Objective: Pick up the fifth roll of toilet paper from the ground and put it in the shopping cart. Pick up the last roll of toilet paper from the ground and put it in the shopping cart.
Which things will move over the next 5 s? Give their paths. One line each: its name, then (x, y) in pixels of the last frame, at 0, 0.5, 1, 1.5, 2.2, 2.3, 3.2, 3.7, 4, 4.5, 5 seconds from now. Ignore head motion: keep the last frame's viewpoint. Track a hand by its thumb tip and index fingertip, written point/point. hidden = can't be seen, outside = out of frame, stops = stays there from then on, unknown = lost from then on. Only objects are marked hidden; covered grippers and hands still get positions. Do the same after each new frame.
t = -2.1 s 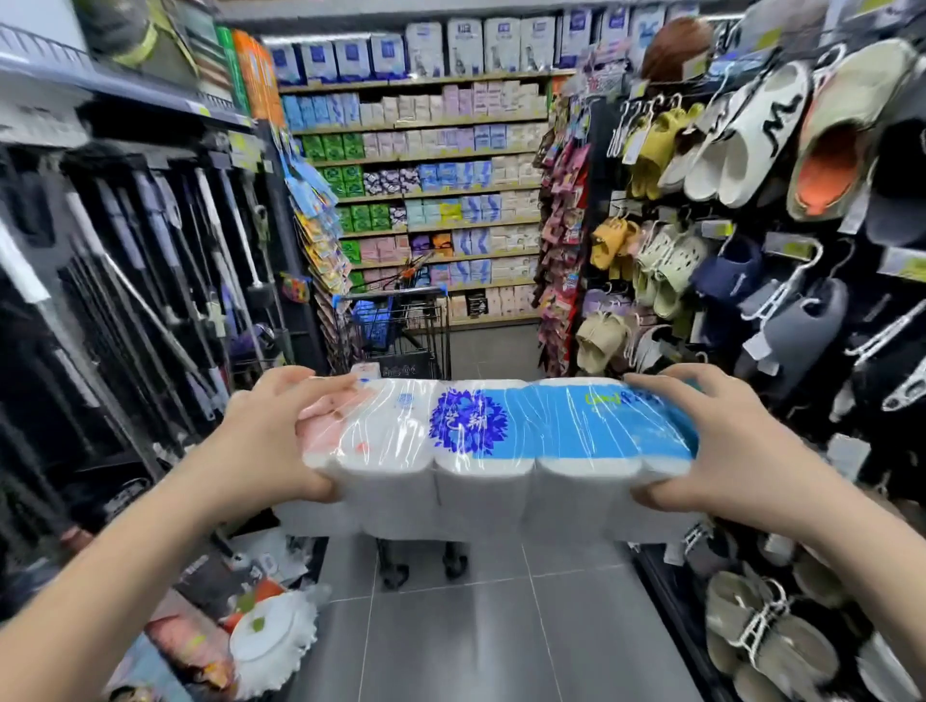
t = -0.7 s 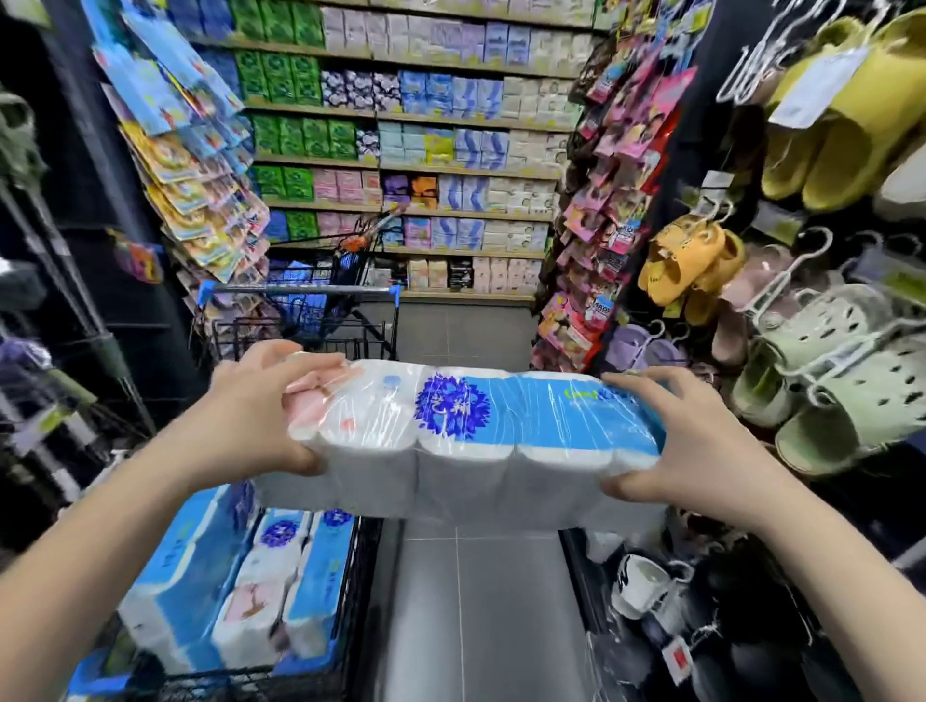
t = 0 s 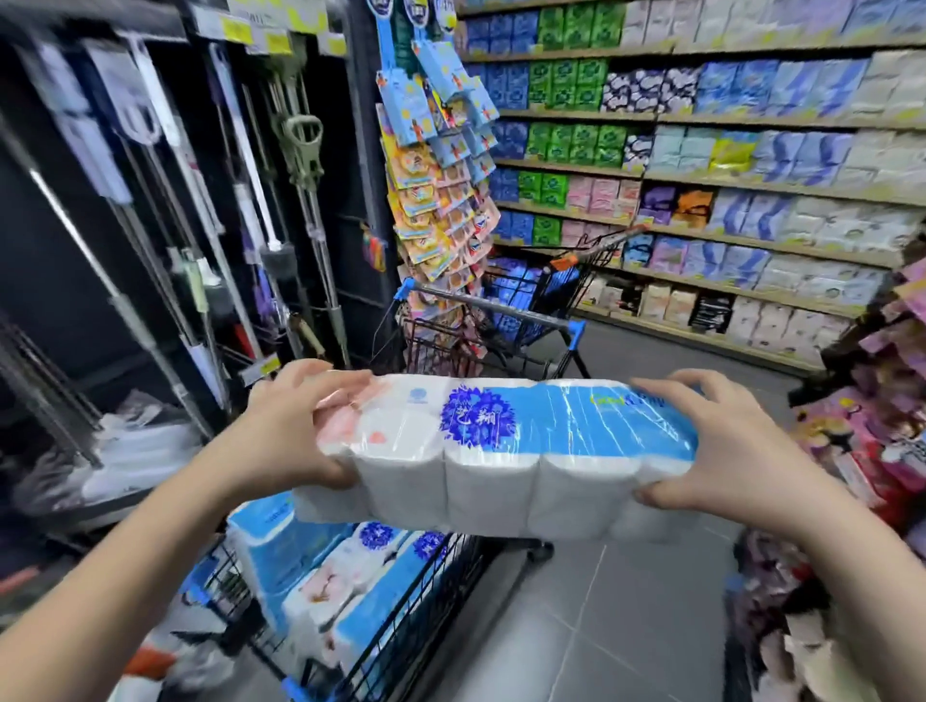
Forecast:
blue and white toilet paper pack with green lettering: (492, 449) (411, 382) (383, 379) (379, 416) (376, 460) (375, 466) (377, 478) stops
left hand: (351, 485)/(375, 377) (319, 437)/(315, 358) (322, 444)/(288, 387) (341, 489)/(274, 461) (345, 531)/(288, 508) (345, 535)/(289, 512) (346, 549)/(298, 541) (324, 479)/(289, 473) (303, 440)/(284, 432) (166, 312)/(135, 305) (131, 439)/(74, 431)
right hand: (640, 501)/(623, 382) (518, 387)/(494, 321) (460, 366)/(426, 327) (434, 387)/(397, 363) (426, 439)/(393, 404) (427, 446)/(394, 410) (423, 458)/(399, 417) (404, 419)/(385, 390) (366, 380)/(352, 362) (244, 287)/(225, 263) (186, 359)/(141, 345)

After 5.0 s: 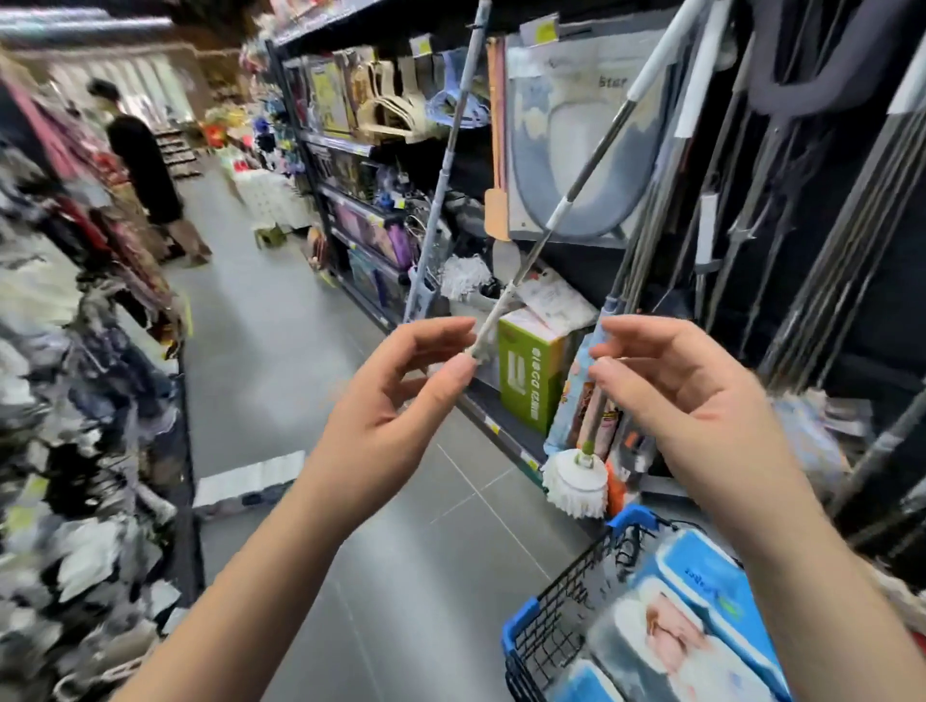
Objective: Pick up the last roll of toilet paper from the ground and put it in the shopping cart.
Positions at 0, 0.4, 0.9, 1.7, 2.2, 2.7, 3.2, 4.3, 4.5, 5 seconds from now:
left hand: (464, 366)/(478, 336) (185, 356)/(209, 331) (29, 267)/(59, 255) (175, 180)/(178, 180) (209, 162)/(209, 162) (161, 147)/(161, 147) (94, 162)/(89, 163) (80, 193)/(68, 197) (102, 213)/(94, 222) (157, 310)/(161, 321)
right hand: (602, 375)/(602, 335) (348, 334)/(350, 315) (170, 251)/(176, 244) (247, 175)/(245, 173) (264, 160)/(261, 163) (205, 135)/(202, 136) (123, 150)/(115, 151) (42, 181)/(35, 188) (56, 207)/(51, 215) (93, 315)/(91, 322)

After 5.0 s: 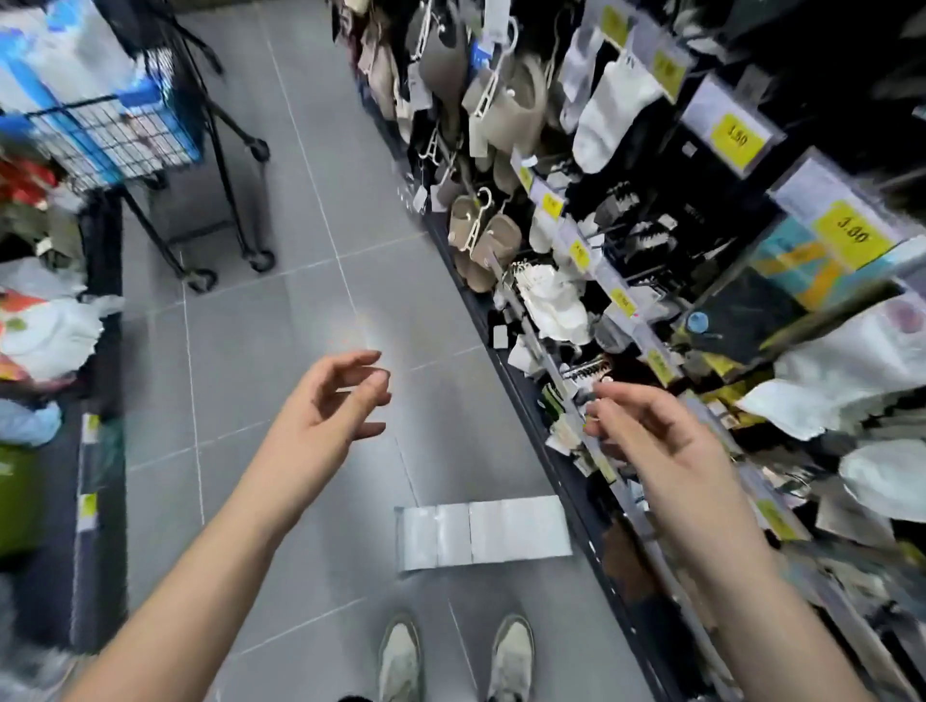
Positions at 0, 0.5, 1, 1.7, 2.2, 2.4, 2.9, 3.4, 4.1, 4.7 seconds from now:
blue and white toilet paper pack with barcode label: (483, 533) (483, 533) (483, 533) (459, 534) (456, 532) (454, 520) (454, 497) (455, 515) (446, 484) (407, 415)
left hand: (381, 375)/(379, 355) (411, 481)/(394, 467) (425, 514)/(401, 502) (412, 520)/(387, 516) (406, 526)/(382, 523) (404, 522)/(381, 512) (401, 510)/(368, 482) (403, 541)/(396, 484) (384, 507)/(378, 460) (293, 463)/(278, 369)
right hand: (602, 412)/(593, 390) (548, 491)/(549, 484) (547, 520)/(564, 515) (519, 526)/(537, 524) (505, 509)/(527, 500) (505, 501)/(527, 487) (509, 518)/(536, 494) (503, 547)/(512, 490) (505, 501)/(506, 461) (514, 450)/(510, 356)

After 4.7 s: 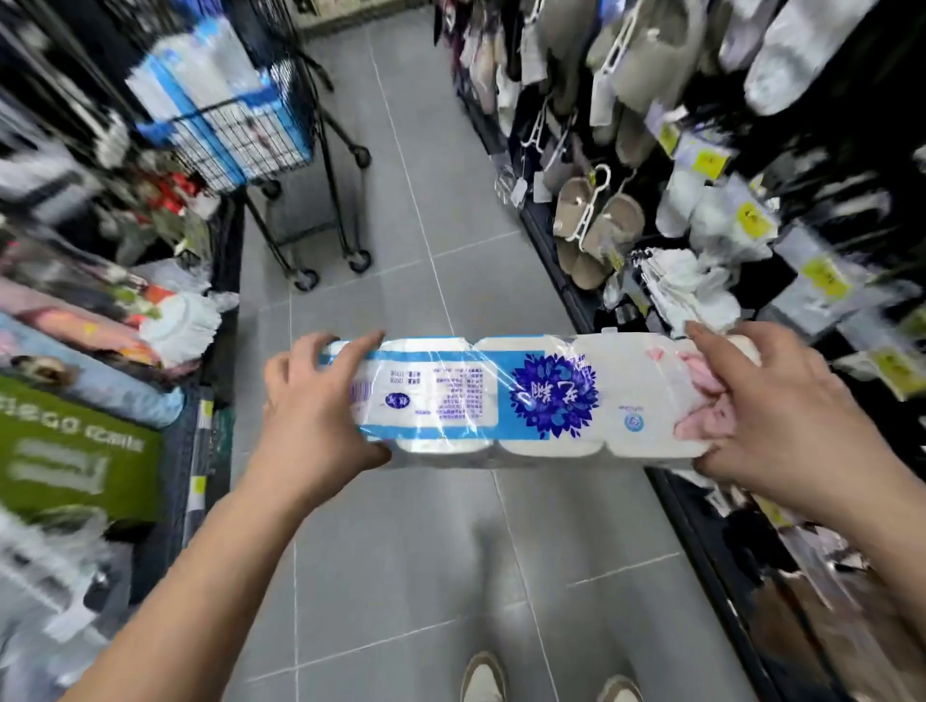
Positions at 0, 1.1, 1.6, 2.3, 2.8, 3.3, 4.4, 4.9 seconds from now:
blue and white toilet paper pack with barcode label: (538, 401) hidden outside outside outside outside outside outside

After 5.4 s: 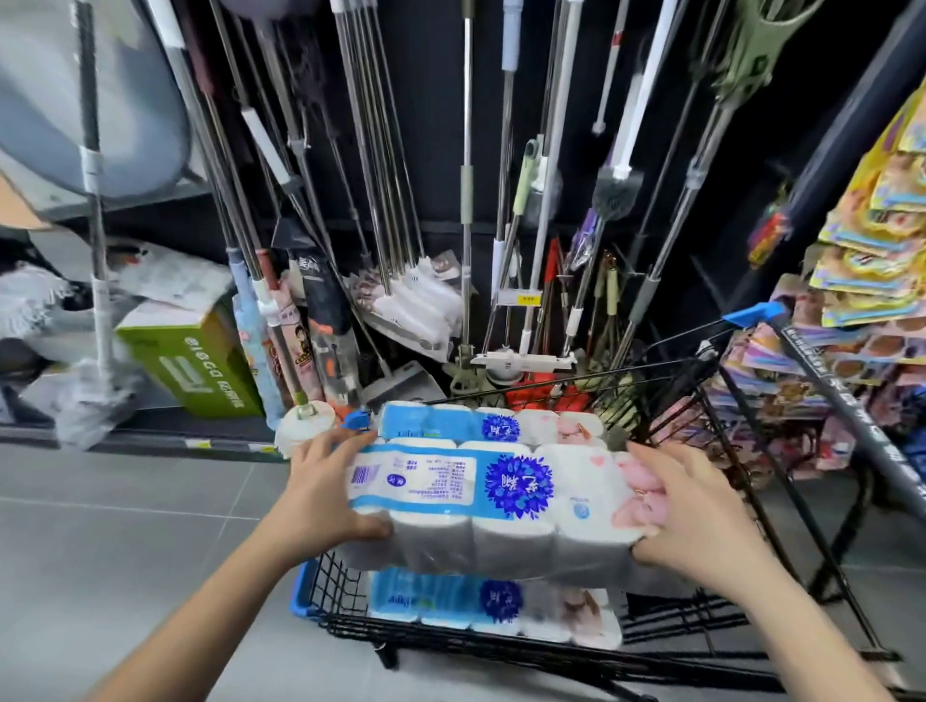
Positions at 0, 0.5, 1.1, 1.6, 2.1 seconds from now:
blue and white toilet paper pack with barcode label: (506, 510) (522, 533) (515, 550) (501, 567) (497, 560)
left hand: (395, 528)/(373, 428) (421, 544)/(400, 457) (422, 564)/(399, 486) (421, 594)/(412, 508) (436, 583)/(414, 497)
right hand: (635, 552)/(628, 447) (632, 581)/(624, 491) (620, 589)/(608, 508) (586, 610)/(592, 535) (584, 600)/(581, 534)

